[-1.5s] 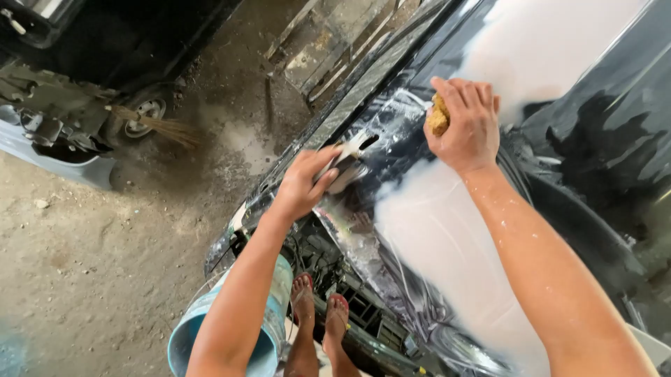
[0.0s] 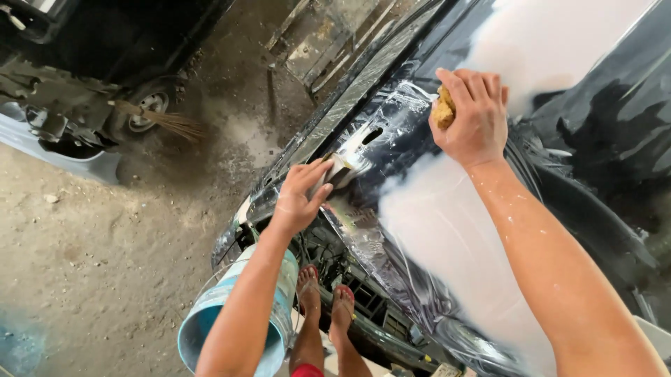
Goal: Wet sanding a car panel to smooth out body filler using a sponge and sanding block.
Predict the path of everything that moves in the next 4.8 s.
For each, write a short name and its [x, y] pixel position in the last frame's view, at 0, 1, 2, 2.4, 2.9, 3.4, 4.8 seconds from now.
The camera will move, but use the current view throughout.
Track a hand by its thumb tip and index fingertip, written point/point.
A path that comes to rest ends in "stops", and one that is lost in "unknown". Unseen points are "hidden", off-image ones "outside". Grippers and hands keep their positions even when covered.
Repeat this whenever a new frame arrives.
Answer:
sanding block wrapped in sandpaper: [331, 173] [350, 148] [352, 130] [343, 144] [347, 135] [347, 133] [360, 124]
left hand: [330, 185]/[330, 160] [343, 162]/[350, 137] [355, 142]/[349, 120] [351, 156]/[343, 136] [352, 150]/[345, 131] [352, 143]/[344, 127] [357, 140]/[355, 119]

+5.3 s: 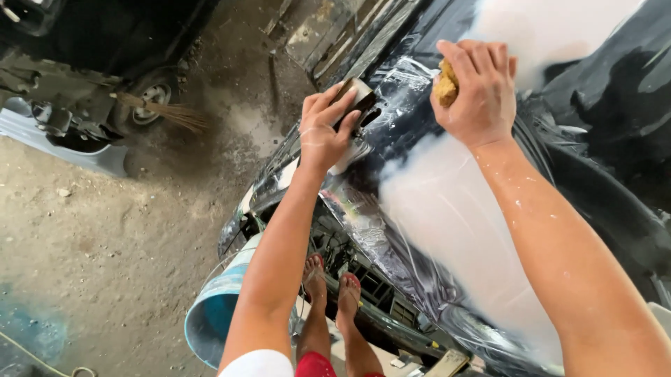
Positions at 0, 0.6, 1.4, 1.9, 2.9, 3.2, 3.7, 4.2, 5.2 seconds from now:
sanding block wrapped in sandpaper: [355, 97] [357, 93] [339, 120] [360, 96] [353, 101] [342, 116] [357, 99] [323, 138] [343, 127]
left hand: [356, 112]/[353, 92] [357, 109]/[355, 90] [340, 138]/[337, 118] [360, 112]/[356, 92] [355, 118]/[351, 96] [342, 132]/[336, 110] [357, 115]/[355, 95] [327, 155]/[321, 136] [350, 139]/[338, 122]

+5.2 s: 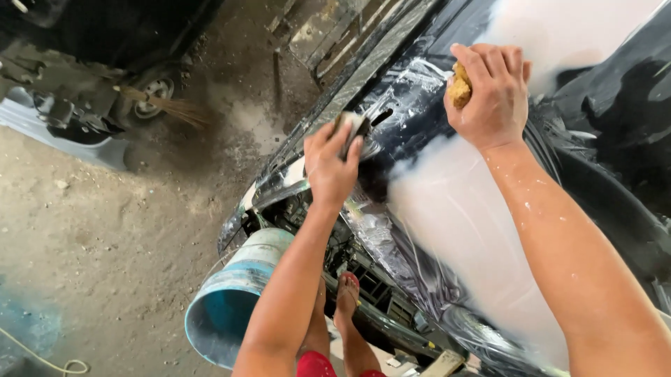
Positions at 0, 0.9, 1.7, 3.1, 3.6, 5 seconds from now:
sanding block wrapped in sandpaper: [351, 128] [357, 166] [338, 182] [358, 125] [342, 142] [335, 164]
yellow sponge: [459, 87] [458, 86] [378, 166] [509, 73] [508, 72] [510, 65]
left hand: [357, 140]/[346, 122] [362, 183]/[354, 164] [348, 192]/[335, 175] [361, 138]/[353, 118] [346, 148]/[344, 132] [339, 182]/[328, 164]
right hand: [455, 86]/[455, 50] [448, 81]/[446, 56] [382, 153]/[373, 133] [495, 68]/[491, 48] [496, 71]/[494, 50] [496, 62]/[491, 45]

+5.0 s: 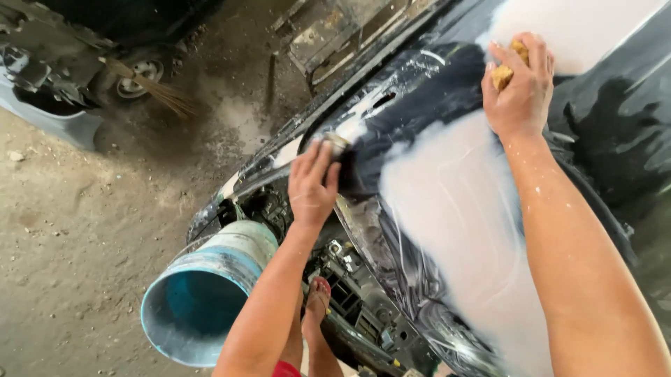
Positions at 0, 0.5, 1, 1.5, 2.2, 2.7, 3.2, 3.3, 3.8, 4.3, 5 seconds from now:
sanding block wrapped in sandpaper: [333, 146] [349, 158] [347, 124] [332, 146] [322, 158] [353, 119] [342, 165] [347, 122] [344, 164] [335, 139] [327, 135]
left hand: [336, 165]/[327, 144] [352, 177]/[347, 158] [350, 141]/[344, 124] [335, 165]/[327, 147] [326, 173]/[318, 159] [353, 136]/[349, 117] [344, 183]/[338, 167] [349, 138]/[346, 118] [345, 184]/[340, 165] [339, 156]/[330, 138] [333, 146]/[326, 130]

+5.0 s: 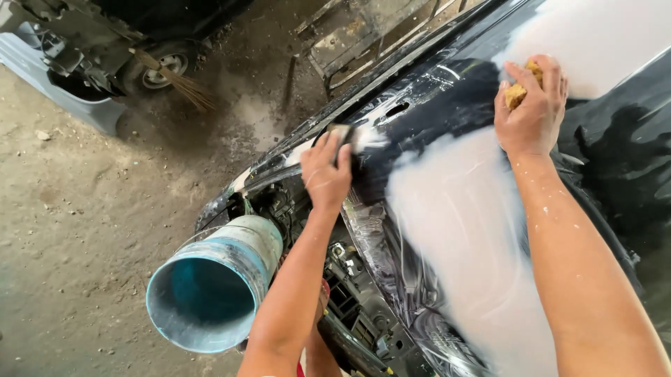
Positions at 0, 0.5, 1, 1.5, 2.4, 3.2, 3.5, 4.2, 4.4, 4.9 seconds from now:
sanding block wrapped in sandpaper: [339, 136] [360, 129] [351, 145] [364, 135] [348, 138] [368, 128] [368, 119] [366, 132] [353, 143] [362, 137]
left hand: [343, 147]/[338, 131] [356, 147]/[355, 121] [347, 164]/[345, 137] [355, 151]/[359, 122] [346, 154]/[348, 129] [360, 145]/[366, 120] [362, 134]/[367, 110] [355, 148]/[361, 123] [345, 158]/[349, 135] [357, 155]/[359, 131]
right hand: [509, 84]/[506, 70] [510, 84]/[507, 71] [509, 84]/[507, 70] [510, 85]/[507, 69] [372, 139]/[363, 119] [502, 88]/[515, 70] [507, 86]/[515, 68] stops

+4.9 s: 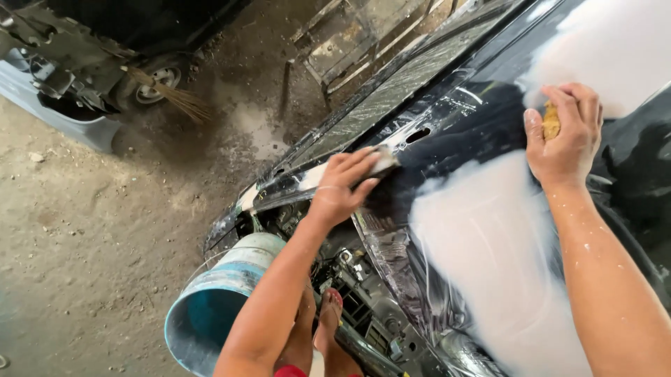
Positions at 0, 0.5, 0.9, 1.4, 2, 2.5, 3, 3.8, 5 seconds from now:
sanding block wrapped in sandpaper: [381, 161] [392, 162] [388, 162] [389, 168] [369, 183] [371, 153] [367, 188] [388, 143] [389, 164]
left hand: [376, 180]/[377, 156] [392, 177]/[391, 153] [383, 179]/[385, 154] [387, 186]/[387, 159] [367, 200]/[364, 178] [370, 169]/[367, 147] [370, 203]/[362, 182] [387, 159]/[383, 134] [397, 178]/[388, 159]

